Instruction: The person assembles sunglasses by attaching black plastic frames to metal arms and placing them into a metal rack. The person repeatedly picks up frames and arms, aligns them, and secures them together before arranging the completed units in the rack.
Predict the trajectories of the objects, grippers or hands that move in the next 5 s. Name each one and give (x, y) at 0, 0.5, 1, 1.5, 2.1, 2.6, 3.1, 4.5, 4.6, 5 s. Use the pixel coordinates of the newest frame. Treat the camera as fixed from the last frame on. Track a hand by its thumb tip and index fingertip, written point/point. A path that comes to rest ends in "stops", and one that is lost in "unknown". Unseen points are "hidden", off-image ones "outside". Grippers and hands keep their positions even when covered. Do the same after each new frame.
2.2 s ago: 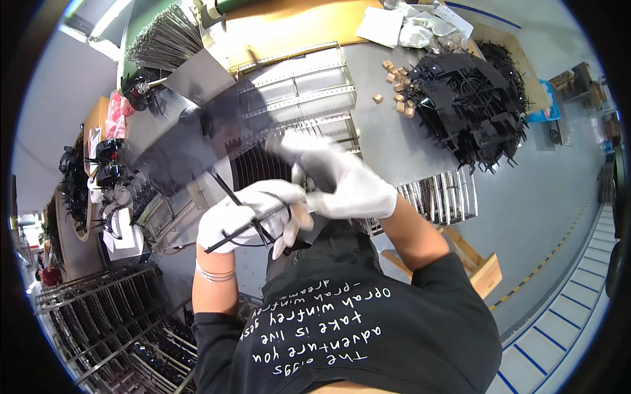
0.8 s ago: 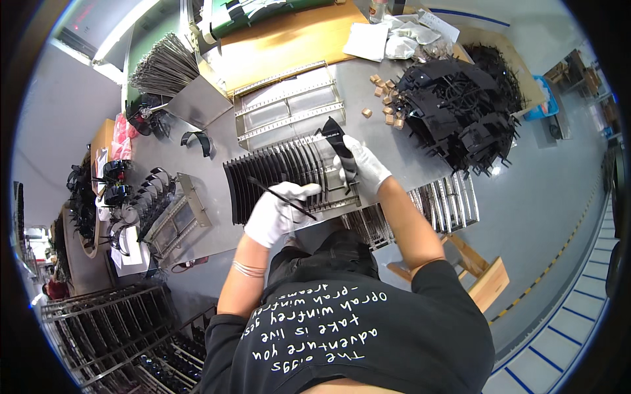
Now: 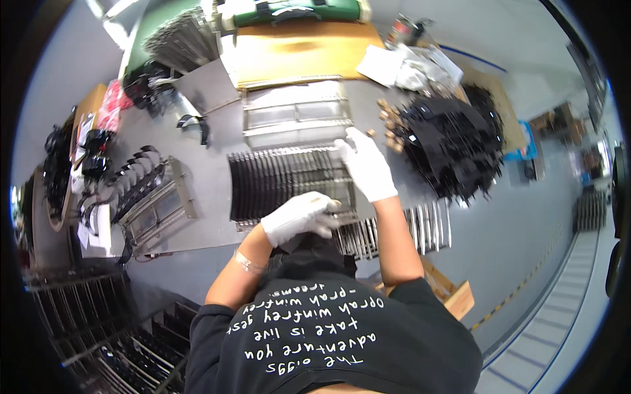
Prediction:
pair of dark lenses on sprue: hidden (98, 97) (110, 88) (96, 73) hidden hidden hidden hidden hidden hidden
left hand: (325, 201)/(339, 211) (214, 221)/(222, 218) (87, 231)/(94, 227) (86, 180)/(90, 173) (61, 128)/(58, 127) unknown
right hand: (334, 147)/(347, 131) (151, 189)/(148, 160) (138, 75)/(143, 70) (127, 46)/(132, 40) (170, 232)/(174, 216) (136, 195)/(144, 191) (141, 161)/(147, 160) (77, 172)/(62, 171) (89, 160)/(70, 151) (126, 158)/(122, 144)

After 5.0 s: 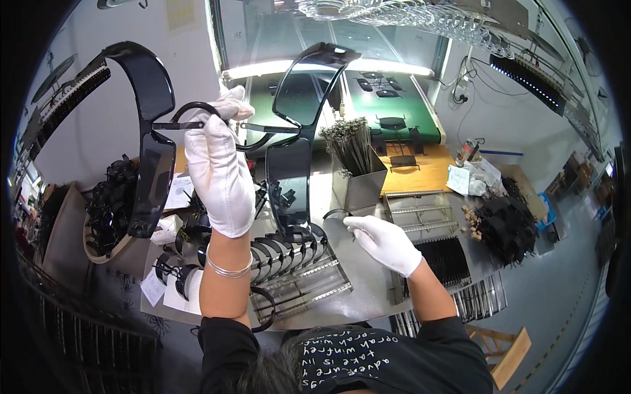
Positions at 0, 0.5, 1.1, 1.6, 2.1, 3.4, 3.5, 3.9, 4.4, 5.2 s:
black plastic sprue: (219, 124) (250, 256) (214, 313) (234, 310) hidden hidden hidden hidden hidden hidden
dark curved sunglass lens: (301, 133) (288, 285) (284, 301) stops
dark curved sunglass lens: (150, 128) (208, 238) (228, 288) (257, 290) (300, 306) (296, 299) stops
black plastic sprue: hidden hidden hidden hidden hidden (277, 196) (262, 200) (279, 168) (207, 129) (245, 244)
dark curved sunglass lens: hidden hidden hidden hidden hidden (287, 196) (276, 198) (314, 195) (282, 129) (344, 255)
dark curved sunglass lens: hidden hidden hidden hidden hidden (266, 187) (255, 193) (256, 150) (148, 138) (208, 246)
left hand: (213, 124)/(237, 109) (232, 243)/(246, 245) (211, 309)/(221, 314) (233, 303)/(242, 310) (128, 249)/(123, 239) (260, 300)/(260, 289) (239, 292)/(237, 279) (293, 170)/(294, 167) (200, 120)/(238, 116) (277, 251)/(274, 253)
right hand: (359, 233)/(350, 221) (304, 263)/(291, 256) (291, 300)/(297, 299) (286, 296)/(292, 297) (300, 303)/(309, 298) (280, 185)/(288, 187) (274, 176)/(278, 176) (308, 245)/(292, 229) (345, 257)/(341, 238) (347, 236)/(338, 237)

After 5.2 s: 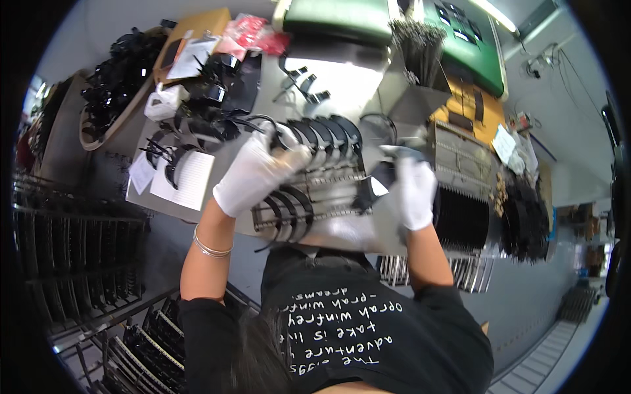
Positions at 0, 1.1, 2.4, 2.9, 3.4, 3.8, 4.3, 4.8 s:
dark curved sunglass lens: (386, 175) (373, 190) hidden hidden hidden hidden hidden hidden
black plastic sprue: (296, 85) (296, 85) (302, 79) (413, 11) (341, 33) (250, 197) (335, 215) hidden
dark curved sunglass lens: (314, 91) (314, 91) (358, 95) (449, 118) (439, 123) (354, 213) (340, 197) (340, 197)
dark curved sunglass lens: (291, 69) (291, 69) (264, 62) (300, 35) outside (264, 168) (367, 222) (360, 215)
left hand: (307, 148)/(300, 148) (250, 139)/(259, 133) (312, 76)/(317, 59) (467, 37)/(447, 48) (403, 32)/(404, 27) (260, 198)/(257, 200) (326, 201)/(333, 230) (321, 222)/(325, 246)
right hand: (398, 154)/(385, 150) (372, 176)/(369, 174) (335, 152)/(323, 132) (400, 163)/(426, 139) (459, 131)/(430, 106) (351, 209)/(356, 211) (362, 201)/(361, 199) (357, 202)/(365, 206)

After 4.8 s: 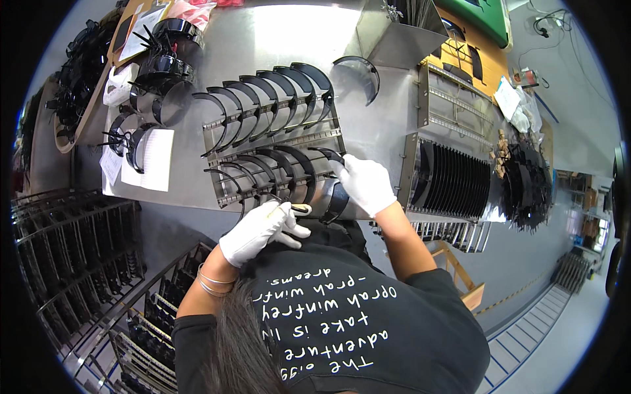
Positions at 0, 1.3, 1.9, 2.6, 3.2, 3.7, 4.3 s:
slotted metal lens rack: (274, 150) (274, 150) (272, 131) (282, 135) (278, 133) (237, 145) (240, 151)
thin metal rod: hidden hidden hidden outside outside (172, 200) (205, 188)
dark curved sunglass lens: (362, 76) (342, 164) (329, 160) (329, 160) (329, 160) hidden hidden
left hand: (284, 200)/(294, 224) (304, 166)/(316, 149) (321, 30)/(317, 25) (378, 3)/outside outside (122, 218)/(128, 227) (172, 194)/(173, 186)
right hand: (333, 166)/(343, 169) (349, 188)/(349, 181) (335, 167)/(343, 176) (337, 169)/(339, 170) (334, 160)/(339, 166) (263, 117)/(267, 111) (238, 160)/(217, 140)

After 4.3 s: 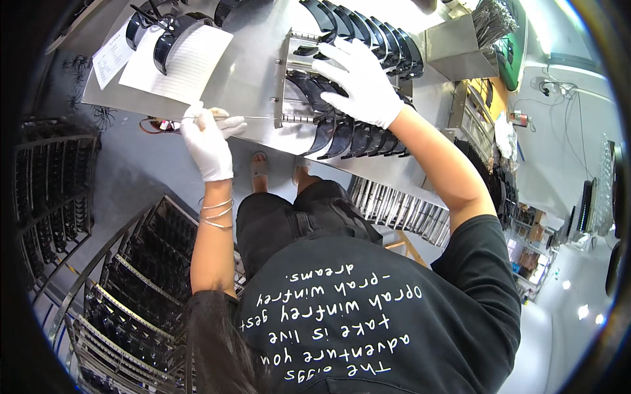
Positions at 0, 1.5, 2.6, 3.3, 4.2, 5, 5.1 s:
slotted metal lens rack: (340, 87) (352, 104) (357, 95) (364, 90) (345, 93) (171, 279) (140, 352)
thin metal rod: (251, 117) (262, 128) (280, 126) (305, 122) hidden hidden hidden
left hand: (203, 112)/(202, 103) (245, 106)/(250, 123) (239, 102)/(248, 122) (261, 114)/(261, 139) (277, 130)/(269, 116) (205, 328)/(197, 305) (197, 369)/(184, 355)
right hand: (327, 96)/(318, 65) (322, 91)/(317, 66) (336, 92)/(328, 68) (377, 92)/(374, 64) (434, 146)/(428, 148) (189, 266)/(176, 294) (115, 330)/(121, 357)

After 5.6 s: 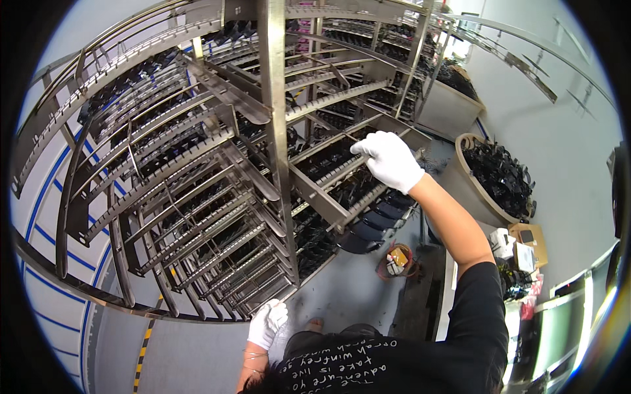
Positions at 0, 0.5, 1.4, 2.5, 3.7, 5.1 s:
slotted metal lens rack: (357, 172) (318, 169) hidden hidden hidden hidden
slotted metal lens rack: (335, 84) (333, 85) (448, 357) (479, 356) (462, 359) (462, 359)
black plastic sprue: hidden hidden (528, 351) (539, 375) (455, 273) hidden
dark curved sunglass lens: hidden hidden (529, 360) (515, 384) (467, 334) (490, 327)
dark curved sunglass lens: hidden hidden (531, 339) (561, 361) (467, 279) (466, 340)
left hand: (266, 304)/(277, 301) (282, 305)/(289, 300) (434, 319)/(434, 329) (567, 356)/(565, 356) (473, 271)/(463, 279) (476, 328)/(479, 327)
right hand: (371, 155)/(358, 153) (314, 140)/(315, 114) (473, 323)/(466, 331) (479, 366)/(483, 365) (481, 334)/(473, 338) (502, 336)/(488, 343)

